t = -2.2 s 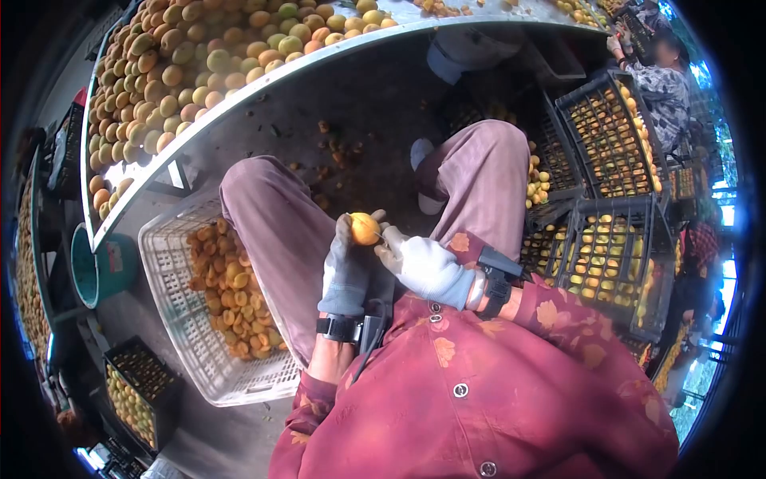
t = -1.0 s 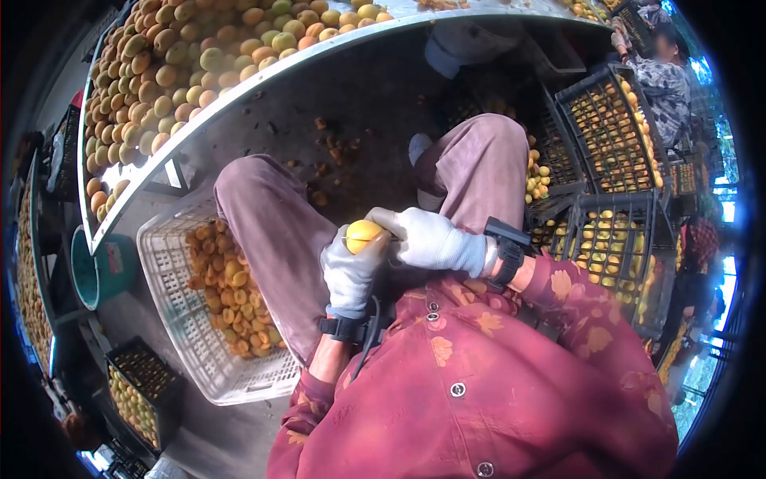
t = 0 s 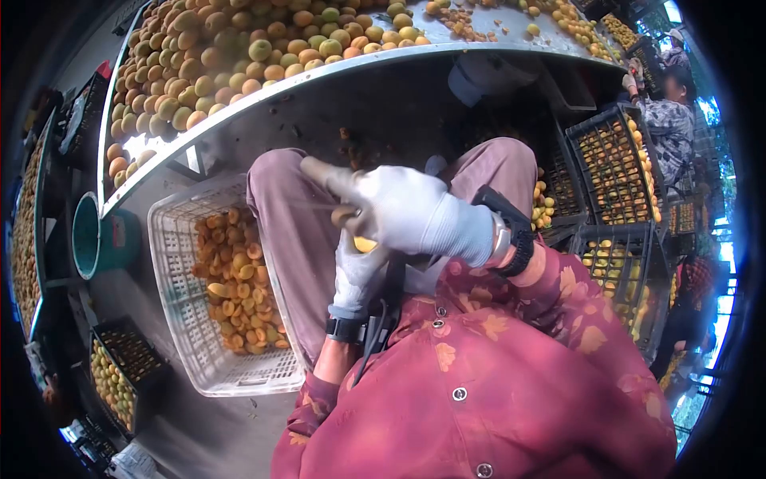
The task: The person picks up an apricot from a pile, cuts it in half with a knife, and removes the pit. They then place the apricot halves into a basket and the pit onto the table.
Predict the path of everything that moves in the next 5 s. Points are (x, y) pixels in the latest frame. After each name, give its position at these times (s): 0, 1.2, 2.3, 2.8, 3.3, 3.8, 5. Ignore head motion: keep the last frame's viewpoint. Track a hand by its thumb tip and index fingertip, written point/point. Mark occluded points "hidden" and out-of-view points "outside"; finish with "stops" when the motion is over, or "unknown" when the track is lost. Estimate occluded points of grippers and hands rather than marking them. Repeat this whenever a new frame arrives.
red-handled curved knife: (357, 213) (450, 222) (445, 253) (435, 235) (449, 221) stops
left hand: (385, 243)/(366, 215) (381, 238)/(374, 217) (361, 220)/(392, 224) (364, 217)/(394, 223) (363, 221)/(393, 226) (363, 222)/(395, 228) (357, 213)/(392, 233)
right hand: (350, 224)/(315, 164) (450, 202)/(418, 178) (419, 258)/(409, 233) (417, 243)/(405, 231) (431, 218)/(417, 220) (434, 213)/(416, 218) (436, 205)/(411, 219)

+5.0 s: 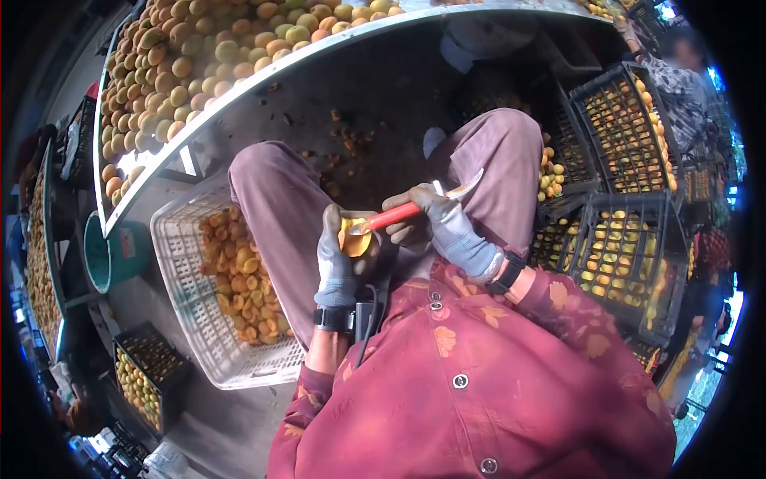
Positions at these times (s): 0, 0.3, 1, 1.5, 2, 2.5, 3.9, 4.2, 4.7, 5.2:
red-handled curved knife: (426, 202) (425, 197) (378, 199) (382, 194) (378, 185) (395, 172) (537, 97) (536, 102) (537, 101) (497, 109)
yellow-orange apricot: (354, 237) (354, 235) (352, 205) (343, 198) (341, 195) (343, 179) hidden hidden hidden hidden
left hand: (330, 205)/(372, 221) (332, 205)/(372, 219) (324, 194)/(354, 185) (359, 190)/(349, 180) (361, 181)/(344, 173) (319, 177)/(314, 167) outside outside (390, 1)/outside (389, 11)/outside
right hand: (415, 187)/(390, 204) (413, 188)/(396, 202) (356, 217)/(362, 206) (354, 199)/(354, 188) (351, 190)/(352, 184) (366, 168)/(366, 168) (533, 87)/(502, 80) (528, 97)/(502, 85) (531, 97)/(504, 84) (493, 107)/(474, 108)

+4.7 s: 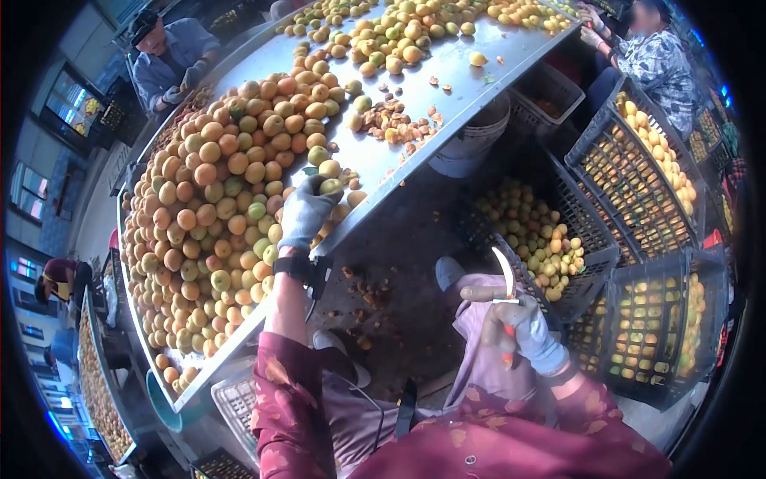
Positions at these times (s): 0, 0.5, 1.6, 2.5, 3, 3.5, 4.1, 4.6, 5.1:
red-handled curved knife: (509, 305) (466, 328) (366, 446) (411, 467) (403, 449) (398, 456) (398, 443) (398, 438) (395, 437)
yellow-green apricot: (330, 187) (313, 282) (374, 436) (366, 444) (357, 441) (362, 445) (362, 434) (367, 427) (373, 424)
left hand: (340, 194)/(328, 186) (327, 289)/(312, 255) (391, 446)/(366, 418) (384, 455)/(360, 424) (374, 449)/(342, 418) (376, 454)/(357, 424) (345, 447)/(357, 409) (352, 433)/(372, 409) (357, 422)/(389, 417)
right hand: (500, 308)/(471, 294) (459, 336)/(446, 329) (367, 457)/(346, 427) (401, 473)/(376, 437) (402, 461)/(399, 446) (402, 466)/(409, 453) (394, 453)/(410, 444) (391, 450)/(404, 436) (390, 446)/(396, 430)

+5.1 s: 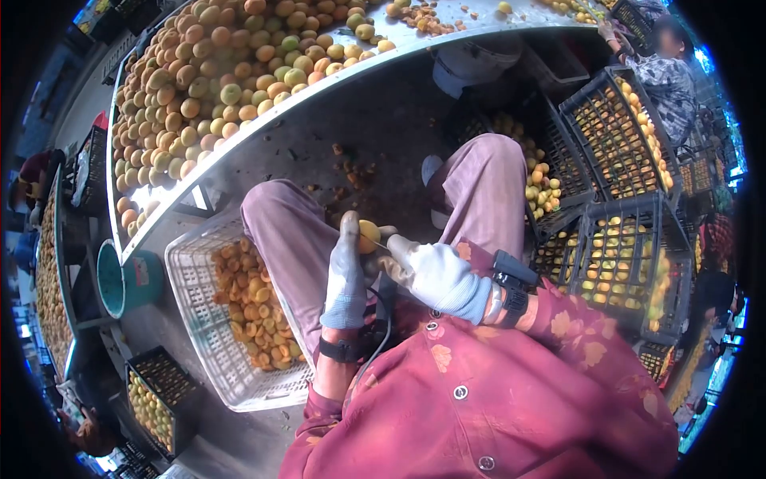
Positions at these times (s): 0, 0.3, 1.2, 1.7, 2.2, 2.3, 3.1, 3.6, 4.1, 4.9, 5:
red-handled curved knife: (390, 251) (390, 253) (410, 201) (383, 161) (379, 235) (390, 246) (403, 261) (402, 223) (400, 220) stops
yellow-green apricot: (365, 236) (365, 238) (348, 258) (330, 266) (332, 272) (335, 275) (334, 272) (334, 273) (337, 272) (340, 276) (341, 277)
left hand: (354, 216)/(384, 230) (357, 231)/(386, 233) (333, 251)/(368, 221) (312, 257)/(350, 241) (308, 253)/(348, 256) (308, 256)/(348, 256) (310, 248)/(345, 249) (313, 246)/(347, 249) (313, 245)/(345, 246) (323, 248)/(355, 245) (324, 248)/(359, 244)
right hand: (383, 262)/(391, 245) (382, 264)/(380, 264) (392, 193)/(376, 203) (343, 162)/(320, 151) (346, 254)/(342, 244) (358, 261)/(355, 249) (366, 267)/(352, 250) (379, 219)/(365, 235) (372, 222)/(360, 234) (371, 219)/(360, 231) (375, 212)/(363, 228)

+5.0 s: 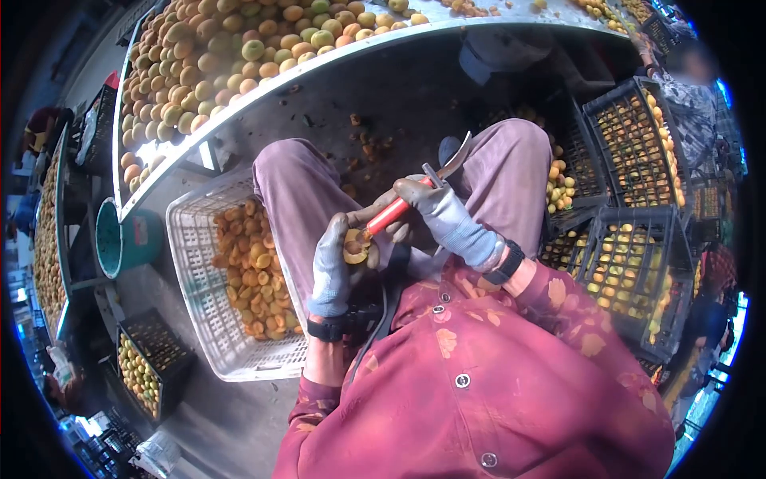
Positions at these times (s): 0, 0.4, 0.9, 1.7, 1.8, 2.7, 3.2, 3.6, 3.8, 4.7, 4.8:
red-handled curved knife: (423, 188) (435, 213) (405, 188) (360, 242) (354, 239) (513, 45) (533, 107) (543, 109) (544, 110) (488, 143) (477, 158)
yellow-green apricot: (356, 245) (360, 239) (367, 248) (340, 215) (342, 210) hidden hidden hidden hidden hidden hidden
orange apricot: hidden hidden hidden hidden hidden hidden hidden outside outside (309, 81) (342, 106)
left hand: (341, 212)/(377, 212) (349, 209)/(378, 212) (346, 216)/(368, 208) (326, 194)/(354, 177) (329, 187)/(364, 173) (222, 237)/(225, 236) (235, 57)/(243, 43) outside outside (272, 83)/(309, 60) (305, 112)/(348, 81)
right hand: (399, 179)/(383, 195) (395, 213)/(387, 212) (386, 184)/(378, 209) (368, 243)/(354, 217) (364, 237)/(354, 211) (503, 25)/(487, 30) (519, 99)/(507, 91) (528, 103)/(518, 91) (529, 103)/(521, 91) (491, 146)/(464, 137) (481, 160)/(445, 156)

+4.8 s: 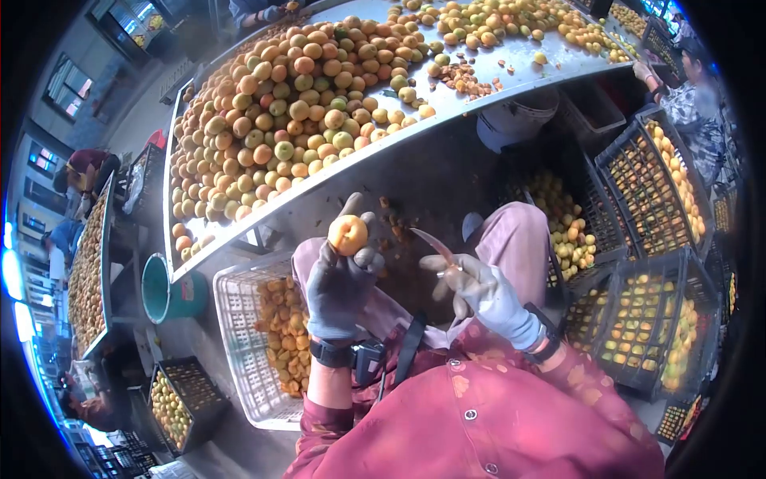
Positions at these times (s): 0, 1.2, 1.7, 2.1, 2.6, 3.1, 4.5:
red-handled curved knife: (456, 266) (411, 315) (412, 306) (411, 312) (417, 313) (420, 311) (414, 291)
orange apricot: (347, 235) (360, 297) (372, 288) (377, 290) (385, 296) (393, 301) (376, 315)
left hand: (319, 243)/(353, 207) (356, 311)/(364, 259) (356, 293)/(386, 261) (360, 293)/(397, 266) (380, 291)/(396, 274) (394, 293)/(406, 284) (357, 301)/(397, 297)
right hand: (454, 271)/(434, 262) (405, 329)/(420, 323) (403, 321)/(417, 317) (402, 324)/(415, 316) (409, 326)/(419, 312) (413, 327)/(429, 318) (392, 299)/(394, 296)

